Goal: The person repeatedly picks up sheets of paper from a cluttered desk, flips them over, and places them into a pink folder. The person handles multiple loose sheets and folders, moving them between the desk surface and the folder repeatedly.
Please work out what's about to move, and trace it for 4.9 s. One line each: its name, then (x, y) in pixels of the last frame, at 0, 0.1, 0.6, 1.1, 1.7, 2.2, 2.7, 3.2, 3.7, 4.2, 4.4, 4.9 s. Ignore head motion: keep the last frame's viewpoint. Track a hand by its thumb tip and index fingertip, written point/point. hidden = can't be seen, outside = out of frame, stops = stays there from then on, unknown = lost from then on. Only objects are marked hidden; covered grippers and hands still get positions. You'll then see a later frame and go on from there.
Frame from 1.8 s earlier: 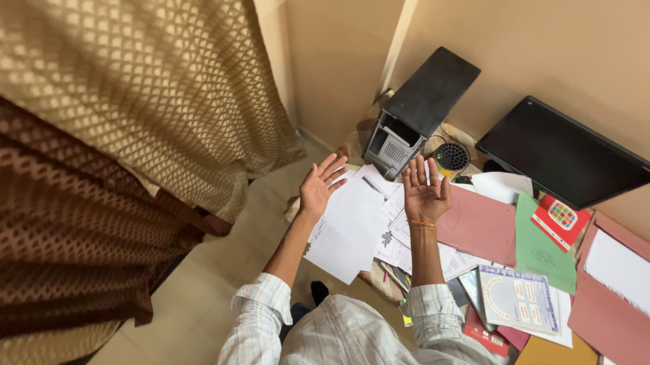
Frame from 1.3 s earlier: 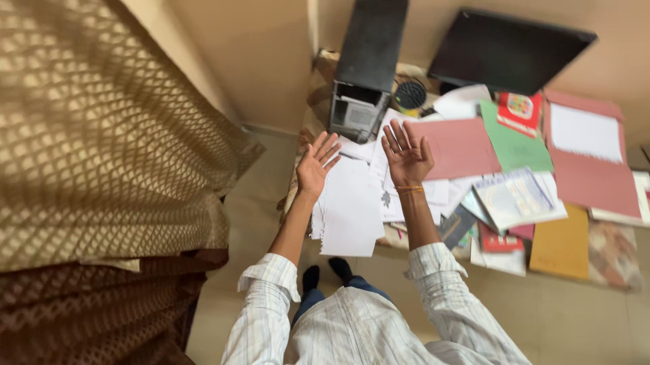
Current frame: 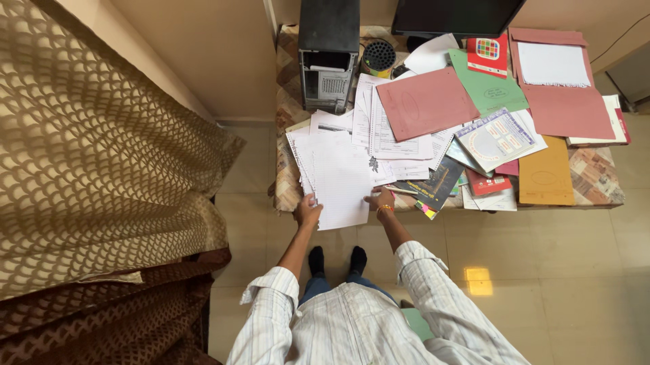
white lined notebook sheet: (340, 187) (340, 187) (346, 187) (385, 161) (578, 157) outside outside outside outside outside outside outside
left hand: (325, 203)/(315, 190) (329, 202)/(316, 187) (326, 204)/(322, 190) (360, 182)/(352, 159) (562, 164)/(567, 121) outside outside outside outside outside outside outside
right hand: (361, 195)/(371, 188) (360, 196)/(371, 191) (366, 190)/(369, 188) (410, 168)/(410, 163) (589, 173)/(603, 137) outside outside outside outside outside outside outside

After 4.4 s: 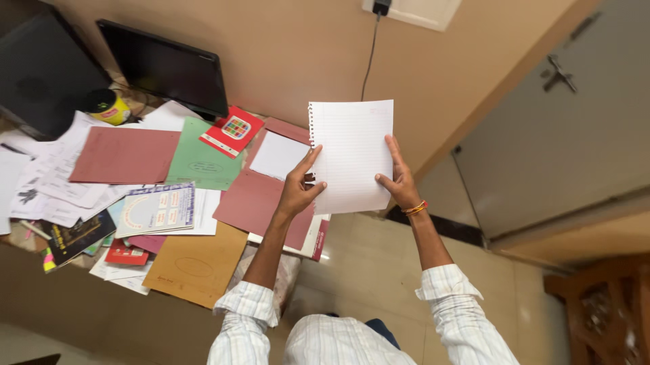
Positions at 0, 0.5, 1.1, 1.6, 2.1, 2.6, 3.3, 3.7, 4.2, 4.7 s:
white lined notebook sheet: (351, 157) (311, 143) (272, 162) (273, 166) (282, 188) (282, 196) (278, 202) (231, 155) stops
left hand: (323, 186)/(319, 148) (316, 177)/(292, 140) (292, 185)/(257, 165) (289, 183)/(254, 164) (295, 201)/(259, 187) (295, 205)/(261, 196) (286, 208)/(256, 200) (264, 202)/(245, 210) (227, 268)/(208, 252) outside
right hand: (377, 179)/(387, 138) (356, 140)/(343, 102) (309, 135)/(288, 113) (306, 138)/(281, 122) (303, 157)/(275, 150) (297, 166)/(270, 158) (295, 171)/(272, 164) (273, 163)/(265, 165) (252, 161)/(235, 173) (181, 196)/(153, 208)

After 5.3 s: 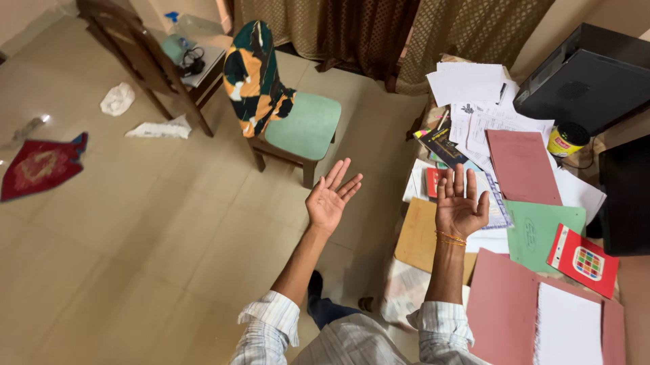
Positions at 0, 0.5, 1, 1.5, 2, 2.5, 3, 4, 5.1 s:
white lined notebook sheet: (466, 85) (466, 85) (466, 85) (466, 85) (466, 85) (455, 87) (451, 96) (458, 94) (493, 74)
left hand: (321, 177)/(342, 161) (337, 69)/(355, 64) outside outside outside (459, 15)/(460, 24) (453, 29)/(454, 33) (458, 24)/(460, 29) outside
right hand: (489, 193)/(470, 171) (463, 102)/(449, 90) (462, 39)/(457, 33) (491, 16)/(492, 15) (515, 22)/(517, 24) (482, 44)/(483, 50) (466, 50)/(469, 55) (477, 44)/(478, 49) (499, 4)/(518, 4)

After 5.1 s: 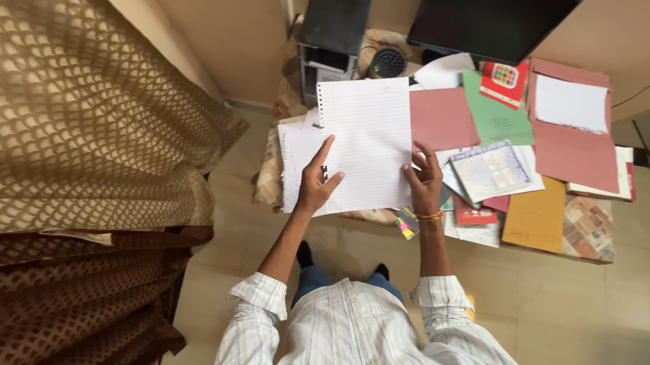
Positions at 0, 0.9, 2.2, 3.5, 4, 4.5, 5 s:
white lined notebook sheet: (366, 145) (564, 166) outside outside (608, 108) (569, 126) (558, 123)
left hand: (343, 174)/(332, 136) (600, 216)/(604, 171) outside outside outside (639, 140)/(619, 133) (622, 132)/(601, 127)
right hand: (404, 167)/(415, 143) outside outside outside outside (638, 88)/(631, 86) (622, 88)/(616, 87)

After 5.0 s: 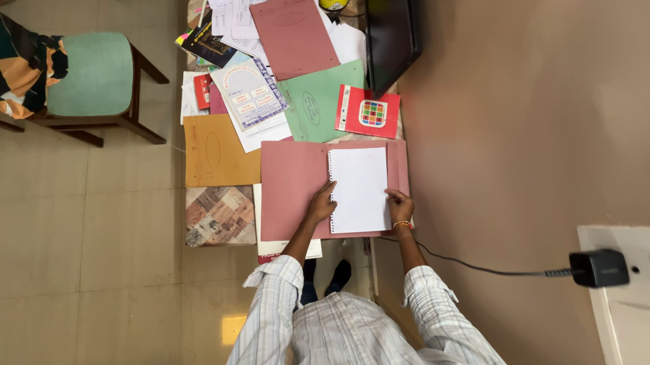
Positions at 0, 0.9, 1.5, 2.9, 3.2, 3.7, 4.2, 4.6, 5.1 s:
white lined notebook sheet: (360, 191) (360, 183) (377, 120) stops
left hand: (335, 202)/(335, 179) (329, 191)/(325, 170) (257, 211)/(277, 182) outside outside outside outside outside outside
right hand: (388, 197)/(386, 188) (386, 190)/(386, 182) (400, 189)/(379, 176) (163, 97)/(140, 82) (134, 19)/(115, 4) outside outside outside outside

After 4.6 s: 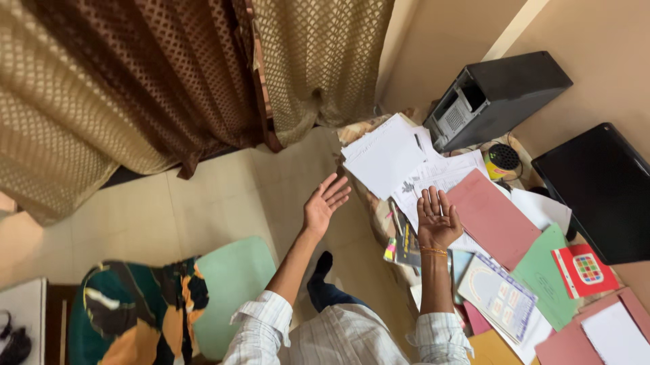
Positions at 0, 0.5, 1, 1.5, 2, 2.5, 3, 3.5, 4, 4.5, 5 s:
white lined notebook sheet: (385, 159) (385, 159) (385, 159) (389, 167) (389, 169) (386, 187) (416, 182) (409, 214) (410, 270) outside outside
left hand: (319, 186)/(335, 175) (352, 134)/(362, 132) (367, 130)/(368, 132) (367, 138)/(369, 136) (371, 140)/(372, 143) (376, 137)/(383, 139) (406, 167)/(409, 162) (401, 206)/(404, 200) (390, 281)/(395, 269) outside outside
right hand: (454, 206)/(441, 192) (448, 168)/(443, 160) (419, 161)/(419, 157) (397, 161)/(409, 162) (397, 158)/(398, 160) (409, 170)/(415, 169) (441, 196)/(447, 187) (445, 230)/(450, 218) (442, 309)/(446, 297) outside outside

